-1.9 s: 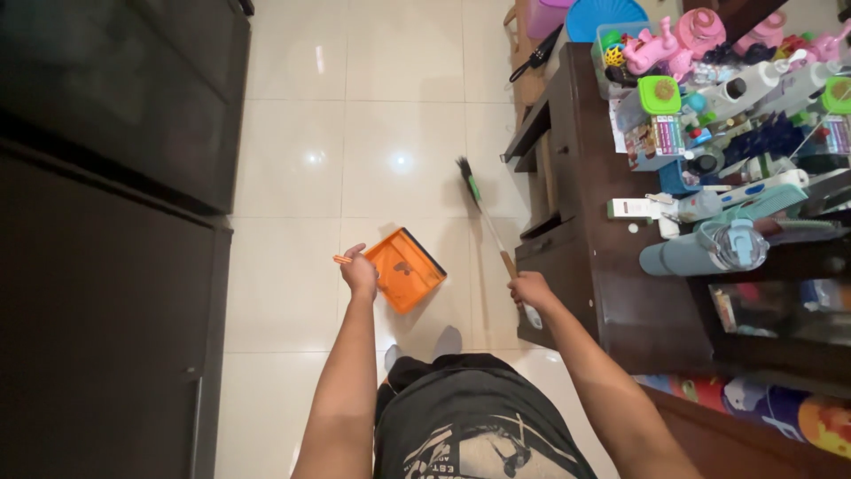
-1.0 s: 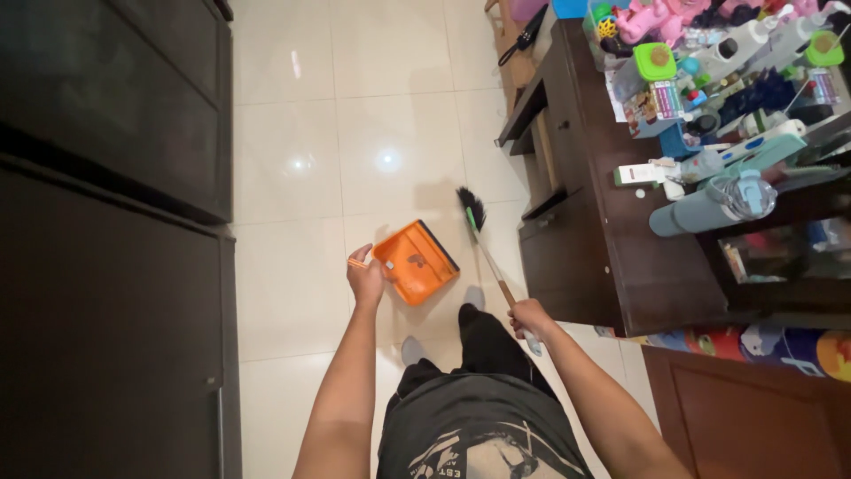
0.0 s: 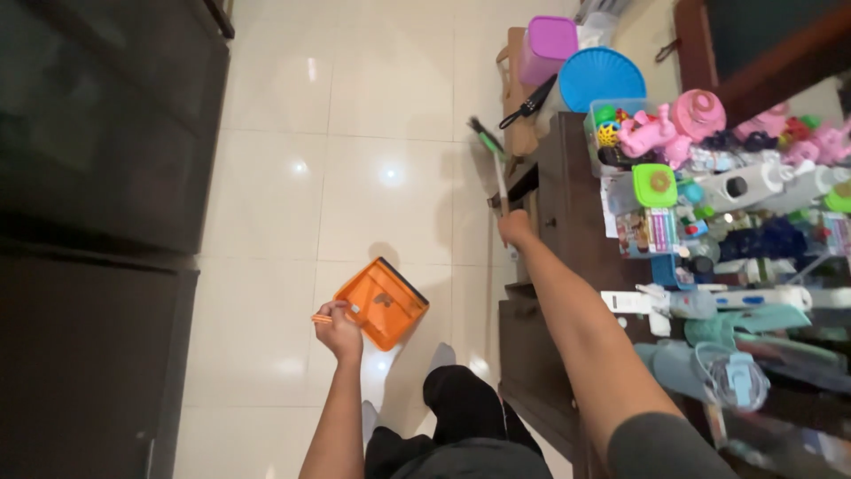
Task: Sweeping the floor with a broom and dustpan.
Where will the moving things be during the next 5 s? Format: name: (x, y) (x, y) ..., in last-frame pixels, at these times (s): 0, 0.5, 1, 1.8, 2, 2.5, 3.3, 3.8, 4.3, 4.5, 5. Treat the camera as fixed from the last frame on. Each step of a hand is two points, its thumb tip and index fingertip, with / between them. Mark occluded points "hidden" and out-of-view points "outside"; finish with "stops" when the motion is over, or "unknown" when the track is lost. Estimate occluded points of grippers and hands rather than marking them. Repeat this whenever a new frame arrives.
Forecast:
orange long-handled dustpan: (382, 303) (387, 300) (374, 318) (311, 382) (289, 407) (277, 430) (271, 435) (274, 450) (286, 460) (285, 470) outside
broom with green head and black bristles: (501, 184) (486, 191) (426, 368) (479, 358) (488, 371) (418, 418) (437, 419) (486, 431) (489, 461) (487, 460) (456, 475)
left hand: (337, 308)/(345, 306) (348, 317)/(356, 312) (344, 319)/(354, 321) (264, 387)/(267, 385) (244, 405)/(251, 404) (235, 420)/(244, 415) (211, 435)/(225, 426) (224, 445)/(235, 436) (246, 466)/(257, 459) outside/(253, 470) outside
right hand: (504, 228)/(510, 234) (499, 227)/(504, 231) (469, 418)/(470, 405) (500, 422)/(501, 427) (494, 419)/(500, 426) (448, 462)/(450, 471) outside outside outside outside outside

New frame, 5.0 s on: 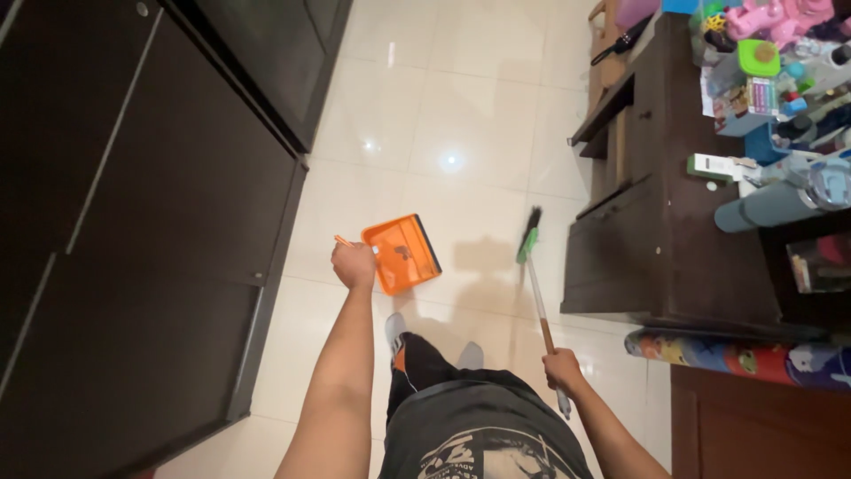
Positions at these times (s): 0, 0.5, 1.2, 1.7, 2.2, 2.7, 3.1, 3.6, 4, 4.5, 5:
orange long-handled dustpan: (400, 254) (388, 246) (380, 243) (385, 245) (379, 245) (353, 234) (343, 240) (333, 255) (330, 266) (327, 283) (318, 319)
broom with green head and black bristles: (540, 306) (433, 307) (408, 289) (414, 290) (439, 291) (496, 280) (516, 299) (467, 267) (398, 307) (480, 301) (501, 309)
left hand: (355, 242)/(352, 248) (348, 221)/(338, 225) (350, 209)/(338, 197) (364, 217)/(364, 200) (349, 216)/(351, 210) (326, 220)/(321, 214) (306, 224)/(303, 221) (283, 241)/(280, 237) (287, 251)/(283, 246) (282, 282)/(276, 278) (277, 318)/(271, 319)
right hand: (545, 357)/(544, 361) (475, 350)/(470, 342) (438, 314)/(444, 324) (463, 330)/(462, 327) (473, 335)/(471, 326) (510, 336)/(511, 331) (511, 347)/(521, 342) (479, 317)/(482, 292) (440, 350)/(433, 340) (505, 359)/(502, 355) (504, 358)/(512, 351)

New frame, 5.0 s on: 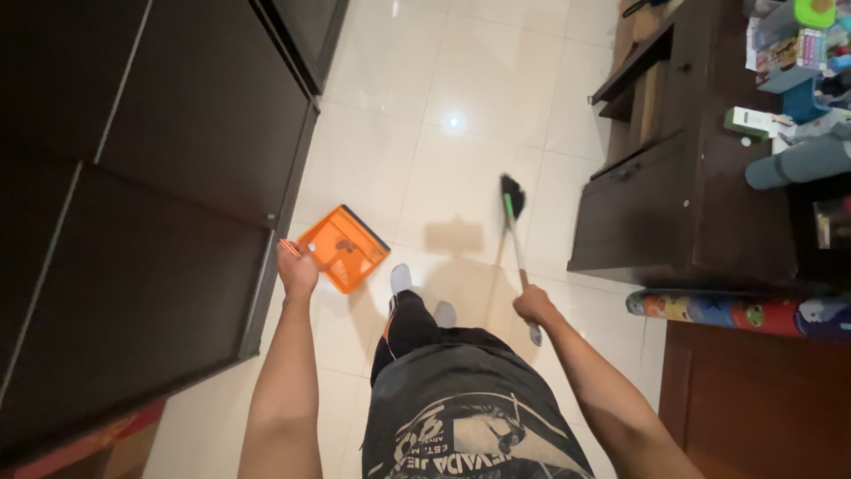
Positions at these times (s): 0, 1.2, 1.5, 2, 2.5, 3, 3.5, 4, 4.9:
orange long-handled dustpan: (343, 250) (338, 282) (334, 297) (348, 333) (369, 349) (361, 355) (358, 359) (363, 374) (363, 424)
broom with green head and black bristles: (519, 253) (456, 308) (536, 306) (544, 364) (496, 373) (386, 418) (512, 401) (368, 422) (584, 473)
left hand: (302, 246)/(297, 246) (295, 297)/(289, 294) (307, 312)/(296, 309) (315, 334)/(307, 330) (329, 341)/(322, 340) (312, 342)/(306, 339) (305, 341)/(299, 335) (315, 360)/(309, 353) (319, 433)/(314, 424)
right hand: (520, 299)/(527, 294) (484, 354)/(479, 344) (536, 369)/(531, 355) (545, 418)/(540, 415) (500, 418)/(496, 417) outside/(435, 465) outside/(518, 472) outside outside

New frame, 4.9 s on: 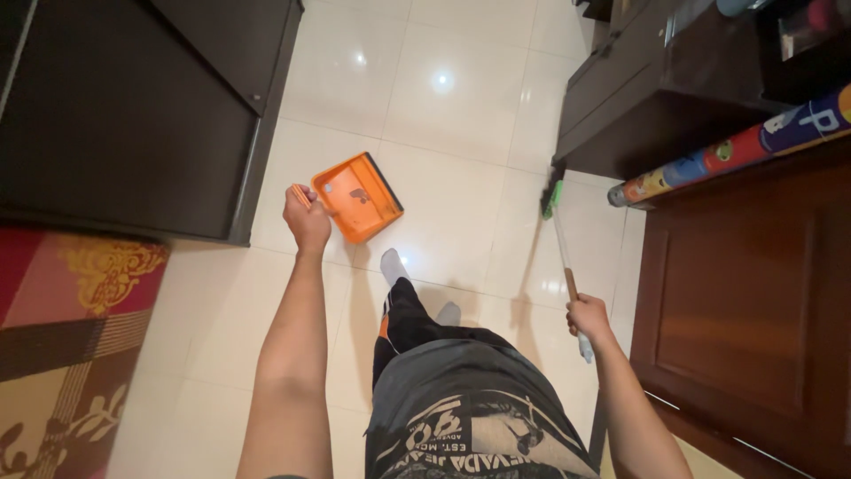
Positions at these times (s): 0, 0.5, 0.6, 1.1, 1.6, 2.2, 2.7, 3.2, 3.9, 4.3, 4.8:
orange long-handled dustpan: (356, 198) (341, 230) (343, 232) (341, 234) (335, 234) (317, 233) (306, 247) (311, 252) (342, 254) (408, 251) (477, 273)
broom with green head and black bristles: (565, 259) (555, 252) (540, 250) (423, 272) (501, 254) (496, 272) (373, 283) (414, 276) (525, 341) (581, 332) (646, 301)
left hand: (314, 202)/(309, 191) (294, 219)/(287, 216) (290, 224)/(283, 219) (294, 230)/(286, 226) (284, 235)/(276, 229) (257, 256)/(251, 250) (265, 256)/(261, 251) (263, 249)/(261, 244) (311, 241)/(304, 233) (383, 251)/(380, 240) (450, 270)/(447, 261)
right hand: (568, 304)/(564, 305) (561, 295)/(558, 303) (543, 292)/(547, 297) (475, 309)/(466, 302) (522, 313)/(517, 304) (495, 317)/(498, 323) (410, 339)/(406, 323) (431, 343)/(431, 330) (512, 381)/(509, 383) (567, 369)/(562, 372) (641, 337)/(633, 342)

